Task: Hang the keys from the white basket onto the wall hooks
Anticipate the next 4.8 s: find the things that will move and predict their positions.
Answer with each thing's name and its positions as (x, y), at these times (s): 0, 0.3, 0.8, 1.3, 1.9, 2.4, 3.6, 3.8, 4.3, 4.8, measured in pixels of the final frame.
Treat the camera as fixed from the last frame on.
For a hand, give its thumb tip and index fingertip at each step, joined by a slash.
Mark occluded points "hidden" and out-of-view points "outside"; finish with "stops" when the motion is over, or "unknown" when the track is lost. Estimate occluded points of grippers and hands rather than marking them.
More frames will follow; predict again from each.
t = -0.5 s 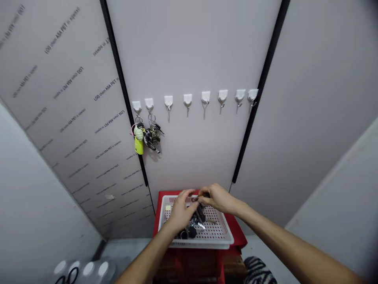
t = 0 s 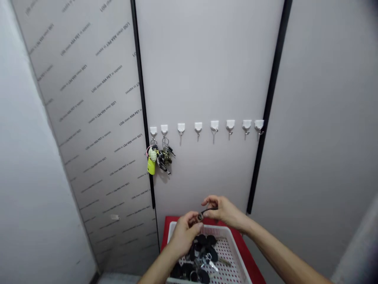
black car key fob with strap: (200, 219) (188, 215) (177, 157) (180, 160) (183, 159) (184, 158) (181, 160) stops
keys with silver clip: (207, 257) (207, 257) (207, 257) (207, 257) (207, 257) (207, 257) (207, 257) (203, 259) (206, 257) (211, 244)
left hand: (201, 224)/(203, 218) (192, 205)/(195, 204) (180, 148)/(184, 150) (182, 148)/(185, 153) (182, 169)/(181, 156) (187, 171)/(186, 159) (191, 263)/(194, 252) (192, 264)/(195, 254) (196, 268)/(198, 253) (205, 243)/(206, 230)
right hand: (204, 216)/(202, 208) (192, 193)/(192, 188) (180, 136)/(182, 132) (179, 137)/(180, 132) (181, 140)/(180, 132) (181, 136)/(178, 133) (198, 230)/(192, 227) (213, 265)/(205, 252) (210, 252)/(212, 259) (208, 225)/(210, 234)

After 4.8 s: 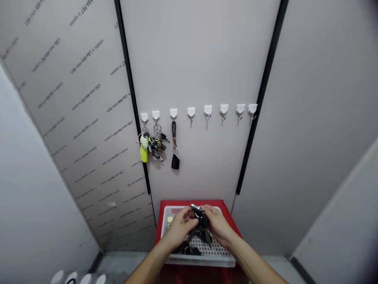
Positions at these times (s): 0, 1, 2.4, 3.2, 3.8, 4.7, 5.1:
keys with silver clip: (201, 222) (199, 197) (191, 142) stops
ring of black and silver keys: hidden (192, 228) (190, 227) (203, 224) (198, 221) (208, 152) (207, 124)
ring of large black-headed keys: hidden (186, 250) (186, 250) (185, 229) (185, 241) stops
left hand: (196, 221)/(198, 210) (200, 178)/(200, 174) (185, 235)/(189, 225) (186, 218)/(185, 219) (194, 212)/(193, 210) (208, 159)/(206, 153) (209, 132)/(208, 123)
right hand: (200, 206)/(201, 213) (198, 184)/(195, 185) (194, 229)/(189, 223) (205, 219)/(202, 218) (198, 207)/(198, 212) (210, 143)/(210, 146) (215, 111)/(214, 114)

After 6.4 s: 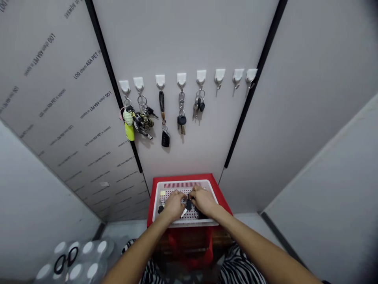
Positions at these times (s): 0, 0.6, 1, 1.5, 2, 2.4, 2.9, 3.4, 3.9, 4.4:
ring of black-headed keys: (188, 203) (193, 185) (200, 162) (225, 89) (218, 100) stops
ring of black-headed keys: (201, 215) (201, 215) (201, 215) (201, 215) (201, 215) (202, 212) (197, 211) (201, 176) (233, 108) (234, 99)
left hand: (184, 205)/(187, 199) (186, 182)/(188, 178) (197, 167)/(196, 160) (222, 105)/(223, 93) (211, 134)/(211, 122) (193, 208)/(195, 201) (187, 206)/(193, 199) (197, 171)/(200, 163) (230, 123)/(233, 107) (223, 128)/(226, 114)
right hand: (194, 200)/(191, 201) (194, 178)/(194, 182) (202, 156)/(201, 159) (227, 82)/(225, 85) (227, 97)/(223, 94) (203, 208)/(198, 204) (201, 208)/(195, 206) (205, 171)/(203, 176) (238, 99)/(237, 103) (242, 89)/(241, 91)

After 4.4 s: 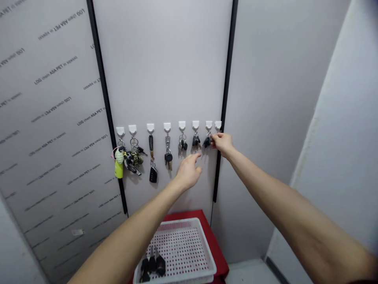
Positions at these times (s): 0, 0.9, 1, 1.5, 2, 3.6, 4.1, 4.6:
ring of large black-headed keys: (158, 265) (146, 258) (153, 249) (191, 202) (221, 144) stops
left hand: (199, 168)/(201, 156) (141, 259)/(149, 248) (144, 256)/(152, 245) (193, 211)/(195, 194) (223, 159)/(218, 142) (169, 245)/(168, 241) (173, 248)/(173, 246) (176, 246)/(174, 245)
right hand: (212, 136)/(211, 137) (160, 255)/(157, 257) (163, 245)/(162, 248) (193, 189)/(194, 190) (223, 132)/(223, 132) (186, 243)/(183, 244) (189, 240)/(187, 239) (191, 236)/(188, 235)

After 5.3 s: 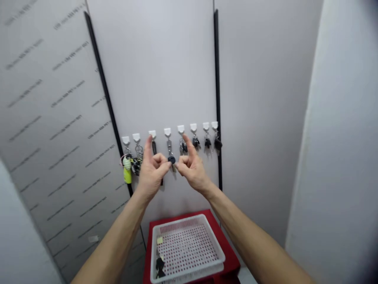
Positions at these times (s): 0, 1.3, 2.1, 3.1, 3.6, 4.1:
key bunch with neon yellow tag: (128, 168) (125, 159) (108, 152) (154, 197) (175, 232) (175, 232)
bulky key bunch with metal charms: (138, 163) (138, 163) (133, 154) (160, 194) (185, 236) (185, 236)
black car key fob with strap: (156, 156) (156, 156) (151, 149) (184, 242) hidden hidden
keys with silver clip: (171, 157) (166, 132) (156, 145) (196, 240) hidden hidden
ring of black-headed keys: (196, 142) (196, 142) (196, 142) (196, 142) (196, 142) (192, 151)
ring of black-headed keys: (207, 143) (207, 143) (207, 143) (207, 143) (200, 149) (192, 157)
left hand: (171, 163)/(151, 137) (134, 164)/(128, 151) (123, 142)/(123, 132) (155, 202)/(161, 183) (179, 194)/(177, 182) (181, 140)/(182, 141)
right hand: (177, 165)/(185, 136) (168, 124)/(166, 128) (151, 139)/(151, 142) (189, 208)/(185, 211) (199, 139)/(198, 137) (196, 139)/(195, 141)

